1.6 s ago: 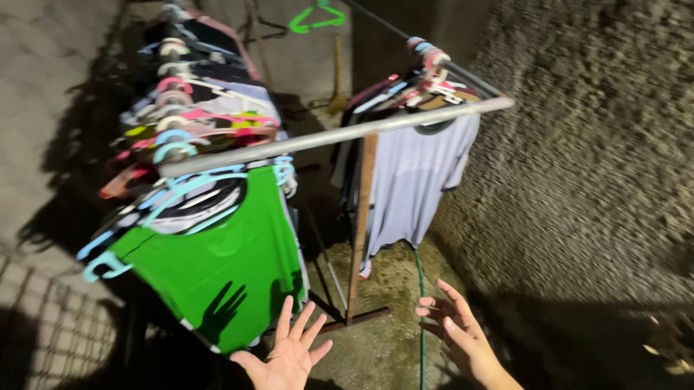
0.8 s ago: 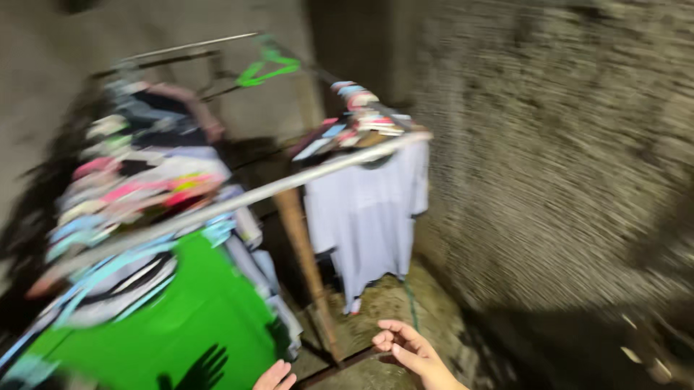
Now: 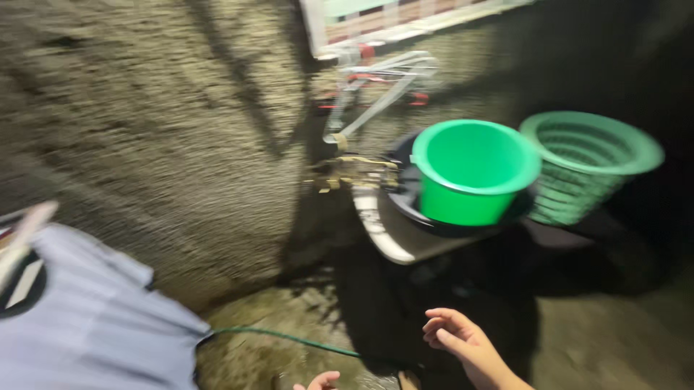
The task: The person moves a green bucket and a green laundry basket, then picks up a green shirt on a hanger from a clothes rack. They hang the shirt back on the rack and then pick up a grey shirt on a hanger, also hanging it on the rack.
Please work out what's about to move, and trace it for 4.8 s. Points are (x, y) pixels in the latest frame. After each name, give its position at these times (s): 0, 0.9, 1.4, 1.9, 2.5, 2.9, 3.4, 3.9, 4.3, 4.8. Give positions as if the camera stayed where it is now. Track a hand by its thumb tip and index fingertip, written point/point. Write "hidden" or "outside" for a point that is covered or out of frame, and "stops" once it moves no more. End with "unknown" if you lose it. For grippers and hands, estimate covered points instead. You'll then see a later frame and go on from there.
black plastic basin: (455, 197) (455, 197) (455, 197) (455, 197) (455, 197) (455, 197) (455, 197) (455, 197) (473, 203) (469, 207)
left hand: (312, 360)/(332, 360) (358, 356)/(379, 383) (445, 369)/(472, 368) (445, 318)/(469, 306) (411, 236)/(417, 231) (416, 204)/(406, 203) (436, 192)/(414, 182) (434, 186)/(412, 178) (435, 212)/(415, 207) (473, 241)/(451, 231)
right hand: (441, 333)/(430, 316) (569, 366)/(562, 337) (635, 372)/(620, 352) (631, 355)/(620, 335) (549, 272)/(556, 248) (550, 197)/(544, 194) (505, 178)/(513, 161) (504, 172)/(511, 158) (525, 196)/(536, 177) (517, 215)/(525, 196)

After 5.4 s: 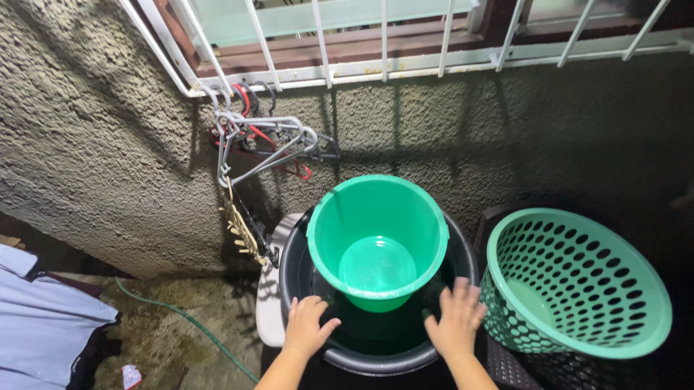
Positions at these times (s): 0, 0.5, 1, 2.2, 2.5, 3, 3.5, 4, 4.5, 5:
black plastic basin: (378, 287) (381, 286) (382, 286) (370, 281) (363, 283) (348, 283) (353, 282) stops
left hand: (339, 324)/(327, 304) (344, 319)/(330, 310) (345, 318)/(326, 307) (328, 338)/(323, 320) (317, 363)/(312, 341) (315, 367)/(323, 332) (313, 374)/(325, 327) (315, 373)/(315, 341) stops
right hand: (427, 314)/(441, 285) (420, 318)/(428, 311) (422, 321)/(429, 313) (410, 319)/(420, 311) (367, 362)/(376, 339) (373, 340)/(392, 310) (349, 339)/(364, 322) (353, 339)/(367, 341) stops

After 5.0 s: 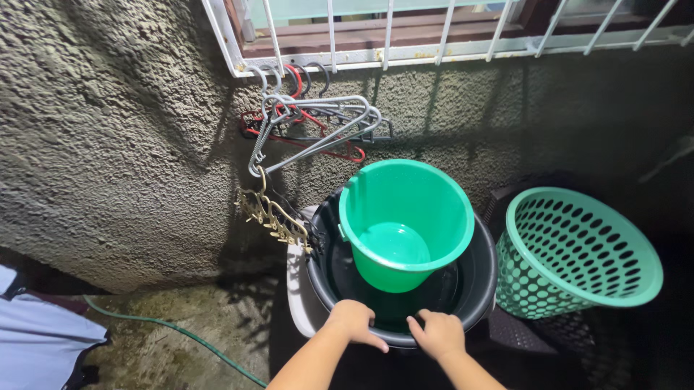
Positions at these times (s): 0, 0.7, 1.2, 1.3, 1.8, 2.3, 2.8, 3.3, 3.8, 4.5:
black plastic basin: (401, 265) (422, 269) (432, 262) (432, 263) (436, 258) (428, 260) (420, 263) (419, 262) (416, 263) (412, 263)
left hand: (384, 353)/(366, 326) (430, 354)/(403, 329) (412, 301)/(392, 298) (412, 306)/(393, 303) (408, 293)/(388, 284) (438, 349)/(409, 333) (454, 345)/(416, 333) (457, 348)/(420, 333) (406, 299)/(402, 300) (383, 292)/(385, 287)
right hand: (410, 319)/(420, 319) (436, 313)/(437, 299) (438, 319)/(436, 303) (438, 320)/(436, 308) (441, 330)/(436, 302) (449, 349)/(453, 336) (467, 340)/(462, 323) (466, 337)/(456, 313) (456, 323)/(453, 309) (456, 323)/(452, 308)

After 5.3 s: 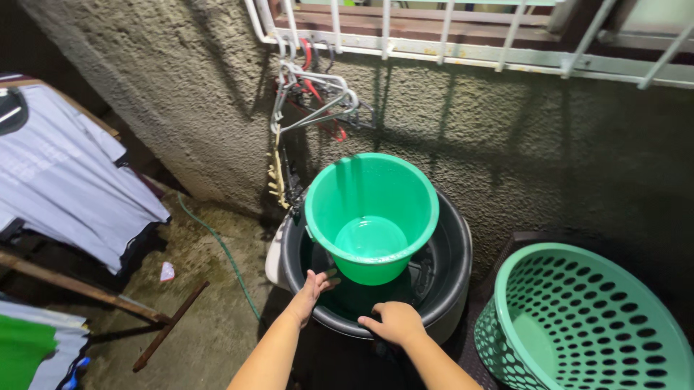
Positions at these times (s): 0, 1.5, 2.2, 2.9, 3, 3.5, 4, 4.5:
black plastic basin: (376, 263) (374, 245) (365, 238) stops
bunch of beige and black clip hangers: (281, 175) (281, 175) (281, 175) (286, 178) (282, 169) (256, 193) (245, 190) (221, 176)
left hand: (311, 271)/(335, 271) (127, 355)/(175, 333) (160, 281)/(215, 277) (192, 224)/(231, 231) (194, 213)/(233, 221) (219, 193)/(231, 165) (248, 208)/(262, 177) (235, 182)/(239, 164)
right hand: (361, 322)/(377, 317) (315, 309)/(319, 300) (266, 229)/(275, 211) (299, 187)/(304, 181) (293, 185)/(298, 177) (260, 230)/(269, 221) (242, 242)/(254, 228) (250, 233)/(255, 225)

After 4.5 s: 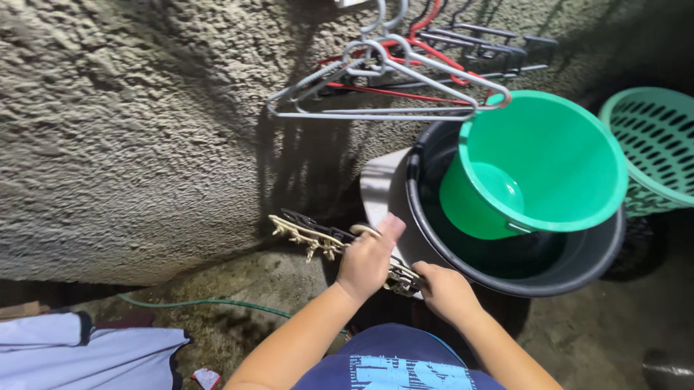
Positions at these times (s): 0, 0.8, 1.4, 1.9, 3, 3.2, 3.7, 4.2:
bunch of beige and black clip hangers: (345, 249) (354, 163) (340, 93) (374, 84) stops
left hand: (390, 244)/(396, 219) (316, 201)/(259, 181) (301, 136)/(298, 128) (333, 172)/(325, 163) (312, 212)/(320, 196) (305, 247)/(300, 239) (298, 306)/(298, 292) (277, 357)/(248, 348)
right hand: (424, 284)/(415, 271) (441, 177)/(452, 188) (409, 96)/(425, 96) (480, 86)/(510, 56) (394, 212)/(388, 180) (390, 234)/(382, 224) (336, 249)/(317, 244) (255, 304)/(244, 346)

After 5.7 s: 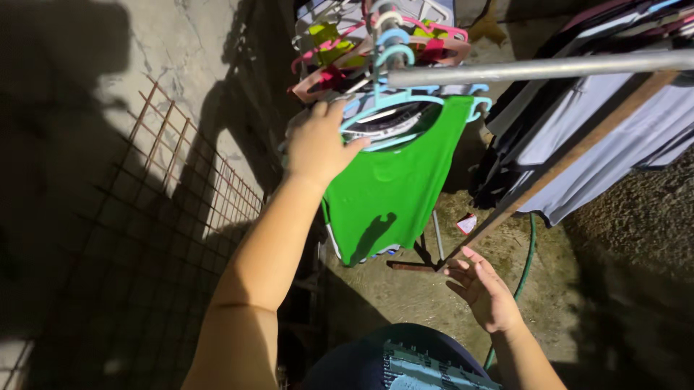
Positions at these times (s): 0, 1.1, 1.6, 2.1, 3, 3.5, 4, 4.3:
green shirt on a light blue hanger: (388, 179) (413, 262) (536, 353) (577, 380) outside outside (671, 373) outside
grey shirt on a light blue hanger: (387, 122) (421, 237) (580, 335) (663, 379) (680, 357) outside outside outside
left hand: (361, 139)/(340, 104) (392, 229)/(383, 228) (518, 330)/(519, 321) outside/(618, 388) (671, 356)/(670, 350) outside/(690, 371) outside outside
right hand: (480, 265)/(463, 250) (467, 307)/(457, 297) (542, 330)/(535, 313) (626, 371)/(626, 365) outside outside outside outside

